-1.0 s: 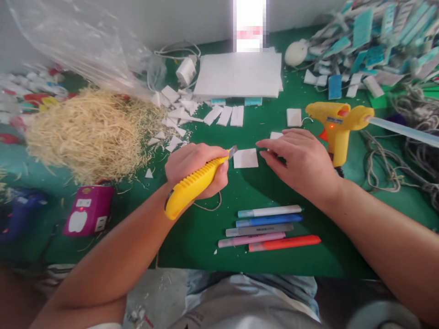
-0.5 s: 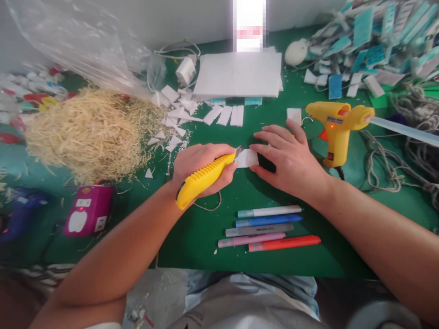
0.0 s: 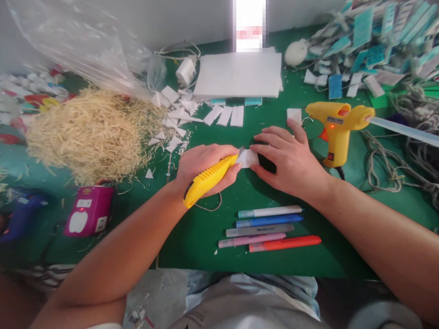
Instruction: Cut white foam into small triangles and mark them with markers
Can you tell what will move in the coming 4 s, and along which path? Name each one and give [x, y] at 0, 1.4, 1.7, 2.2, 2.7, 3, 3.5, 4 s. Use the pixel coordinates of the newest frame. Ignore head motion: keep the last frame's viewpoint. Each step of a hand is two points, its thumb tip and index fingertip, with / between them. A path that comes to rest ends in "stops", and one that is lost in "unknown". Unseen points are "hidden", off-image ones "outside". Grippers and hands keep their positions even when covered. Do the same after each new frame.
yellow utility knife: [211, 178] [221, 182] [214, 178] [210, 178] [216, 181] stops

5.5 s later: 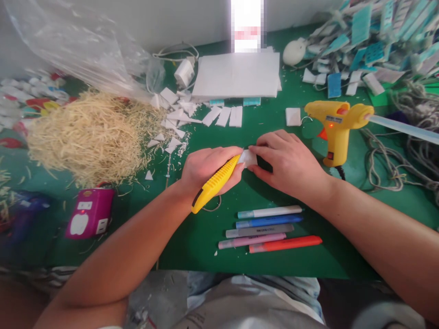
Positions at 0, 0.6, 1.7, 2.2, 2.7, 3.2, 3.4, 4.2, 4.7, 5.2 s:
yellow utility knife: [216, 183] [214, 184] [213, 188] [212, 187] [212, 188] [210, 191] [211, 190] [206, 189] stops
left hand: [240, 160]/[244, 155] [237, 161]/[241, 156] [236, 163]/[243, 160] [235, 162]/[242, 160] [235, 162]/[242, 161] [234, 165]/[240, 163] [234, 164]/[242, 162] [232, 164]/[240, 160] stops

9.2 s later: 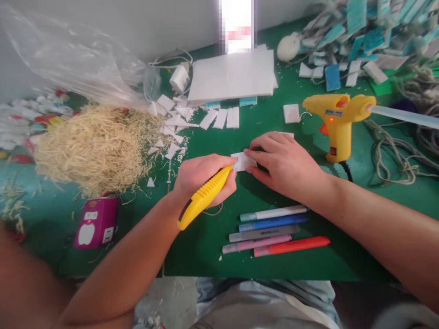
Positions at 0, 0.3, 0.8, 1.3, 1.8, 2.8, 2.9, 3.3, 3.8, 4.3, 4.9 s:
yellow utility knife: [205, 196] [207, 200] [205, 198] [205, 200] [202, 196] [201, 199] [201, 199] [203, 200] [199, 200] [198, 198] [191, 199]

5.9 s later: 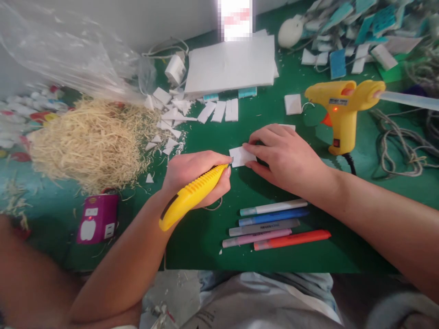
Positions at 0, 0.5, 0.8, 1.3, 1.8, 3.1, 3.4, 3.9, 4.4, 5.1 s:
yellow utility knife: [192, 195] [187, 196] [187, 184] [201, 176] [203, 177] [203, 195] [200, 195] [186, 198] [204, 178] [212, 187]
left hand: [226, 167]/[234, 166] [223, 169]/[232, 171] [223, 157]/[229, 152] [231, 157]/[235, 148] [232, 158]/[235, 148] [230, 167]/[237, 167] [229, 167]/[234, 167] [225, 164]/[231, 162] [234, 157]/[235, 148] [236, 159]/[242, 158]

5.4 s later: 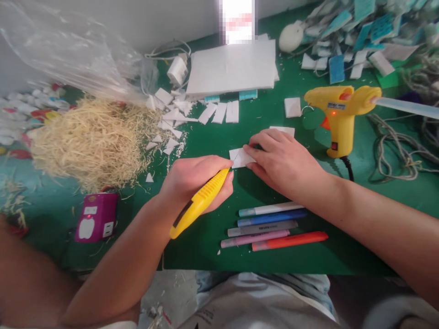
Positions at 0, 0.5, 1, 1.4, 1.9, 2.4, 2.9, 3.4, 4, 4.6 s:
yellow utility knife: [201, 200] [201, 183] [203, 180] [206, 180] [207, 189] [198, 186] [198, 188] [197, 193] [210, 201] [204, 209]
left hand: [230, 171]/[238, 171] [231, 158]/[234, 150] [233, 159]/[234, 150] [236, 161]/[236, 152] [235, 161]/[238, 158] [222, 157]/[225, 145] [224, 157]/[225, 146] [226, 162]/[230, 152] [242, 176]/[252, 170] [239, 181]/[252, 180]
right hand: [250, 160]/[244, 154] [249, 160]/[243, 152] [248, 159]/[242, 152] [249, 159]/[243, 152] [249, 159]/[244, 153] [245, 168]/[241, 139] [251, 164]/[250, 155] [254, 168]/[239, 140] [252, 167]/[242, 151] [254, 169]/[233, 150]

